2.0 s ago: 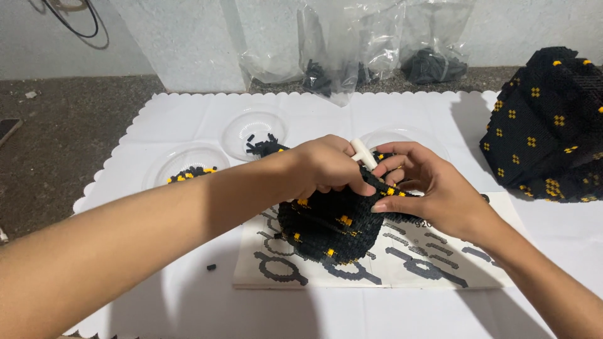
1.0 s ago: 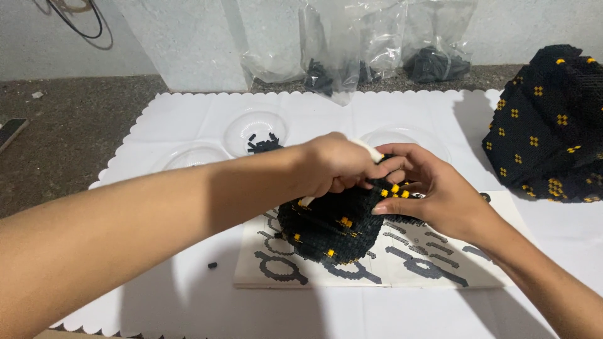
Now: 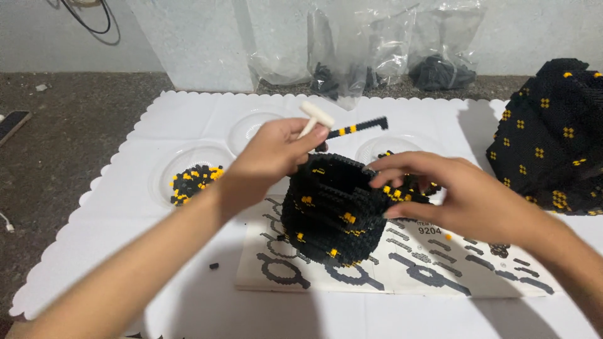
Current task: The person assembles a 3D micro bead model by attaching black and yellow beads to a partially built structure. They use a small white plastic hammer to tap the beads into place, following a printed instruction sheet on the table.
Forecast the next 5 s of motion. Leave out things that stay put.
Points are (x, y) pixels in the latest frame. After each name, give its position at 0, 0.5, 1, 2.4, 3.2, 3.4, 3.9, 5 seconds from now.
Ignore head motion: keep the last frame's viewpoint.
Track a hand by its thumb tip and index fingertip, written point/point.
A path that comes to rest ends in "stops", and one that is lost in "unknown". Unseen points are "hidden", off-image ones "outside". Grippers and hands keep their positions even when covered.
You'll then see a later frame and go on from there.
small white plastic hammer: (308, 128) (298, 140) (299, 145) (300, 150) (303, 152) (304, 151) (299, 148) (345, 197)
partly built black and yellow bead model with two arms: (334, 207) (326, 207) (325, 209) (326, 218) (327, 219) (327, 220) (332, 216) (335, 227)
thin black and yellow bead strip: (354, 129) (346, 134) (349, 140) (350, 146) (348, 151) (352, 150) (364, 135) (404, 237)
left hand: (328, 128)/(329, 146) (318, 137)/(305, 159) (320, 142)/(320, 161) (321, 146)/(327, 161) (324, 150)/(328, 163) (324, 149)/(330, 162) (330, 146)/(335, 147) (344, 193)/(313, 188)
right hand: (388, 216)/(369, 168) (366, 217)/(350, 183) (367, 220)/(345, 186) (360, 215)/(345, 203) (375, 231)/(347, 201) (370, 234)/(343, 199) (352, 214)/(339, 178) (411, 247)/(410, 244)

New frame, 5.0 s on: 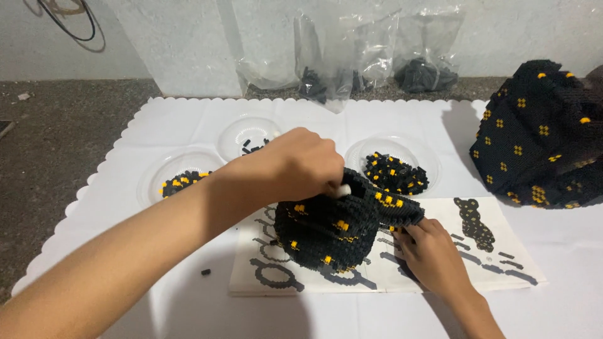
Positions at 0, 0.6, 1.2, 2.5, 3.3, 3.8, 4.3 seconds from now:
small white plastic hammer: (337, 189) (311, 164) (285, 140) (213, 225) (206, 238) stops
partly built black and yellow bead model with two arms: (329, 218) (318, 221) (315, 224) (312, 206) (327, 194) (335, 199) (331, 204)
left hand: (337, 186)/(307, 182) (334, 190)/(341, 200) (330, 197)/(337, 200) (207, 230)/(218, 221) (339, 246)/(339, 221) (346, 252)/(349, 223) (363, 253)/(354, 236)
right hand: (402, 238)/(401, 235) (354, 230)/(364, 181) (343, 234)/(360, 178) (312, 237)/(353, 255) (337, 246)/(369, 194) (342, 236)/(372, 193) (349, 233)/(370, 189)

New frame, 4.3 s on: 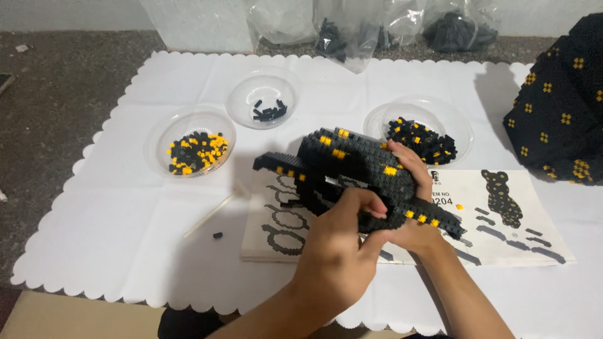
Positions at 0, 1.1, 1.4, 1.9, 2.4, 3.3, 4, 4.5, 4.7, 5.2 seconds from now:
partly built black and yellow bead model with two arms: (354, 176) (348, 192) (347, 192) (349, 187) (344, 185) (345, 186) (342, 186) (343, 184) (345, 185) (346, 168)
left hand: (387, 230)/(379, 212) (381, 255)/(376, 239) (378, 255)/(374, 237) (379, 260)/(376, 229) (366, 259)/(366, 225) (367, 253)/(369, 227) (369, 254)/(366, 226) (370, 251)/(365, 221) (370, 250)/(368, 229) (356, 225)/(361, 193)
right hand: (372, 208)/(399, 161) (393, 198)/(390, 178) (394, 186)/(390, 177) (391, 241)/(391, 176) (377, 214)/(384, 173) (387, 184)/(388, 173) (385, 179)/(386, 169) (368, 237)/(386, 176) (396, 191)/(391, 177) (355, 215)/(385, 149)

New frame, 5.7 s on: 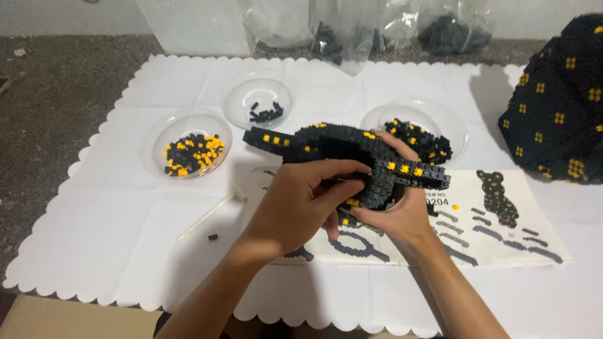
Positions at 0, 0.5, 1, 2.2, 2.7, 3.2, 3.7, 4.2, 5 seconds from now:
partly built black and yellow bead model with two arms: (347, 168) (344, 174) (341, 174) (331, 163) stops
small black bead cluster: hidden hidden hidden (458, 249) (341, 257) (352, 300) (348, 257) (360, 254) (387, 248)
left hand: (357, 186)/(370, 177) (352, 148)/(361, 152) (357, 136)/(364, 133) (435, 252)/(452, 226) (330, 262)/(326, 247) (335, 300)/(329, 288) (339, 250)/(340, 244) (339, 242)/(337, 243) (377, 257)/(376, 240)
right hand: (350, 202)/(381, 135) (346, 205)/(377, 137) (352, 201)/(370, 157) (454, 273)/(465, 209) (336, 271)/(345, 242) (362, 293)/(357, 279) (357, 254)/(350, 207) (366, 216)/(357, 208) (404, 248)/(390, 226)

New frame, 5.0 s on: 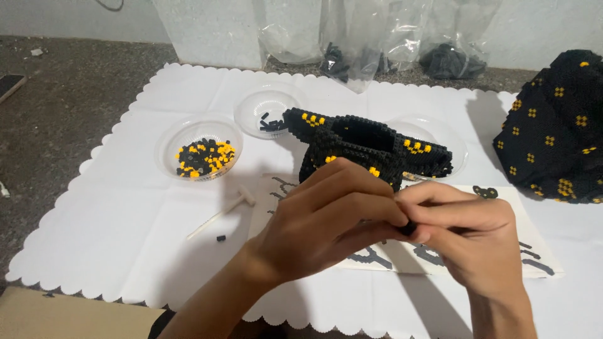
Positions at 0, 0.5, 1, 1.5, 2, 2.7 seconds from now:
small black bead cluster: (407, 227) (401, 173) (408, 143) (412, 141) (424, 146) (438, 155)
left hand: (403, 229)/(403, 215) (396, 174)/(389, 171) (397, 140)/(393, 130) (401, 137)/(399, 128) (416, 148)/(413, 139) (442, 167)/(427, 134)
right hand: (417, 232)/(407, 214) (407, 181)/(406, 166) (418, 163)/(416, 135) (420, 158)/(421, 133) (426, 156)/(438, 143) (438, 155)/(447, 150)

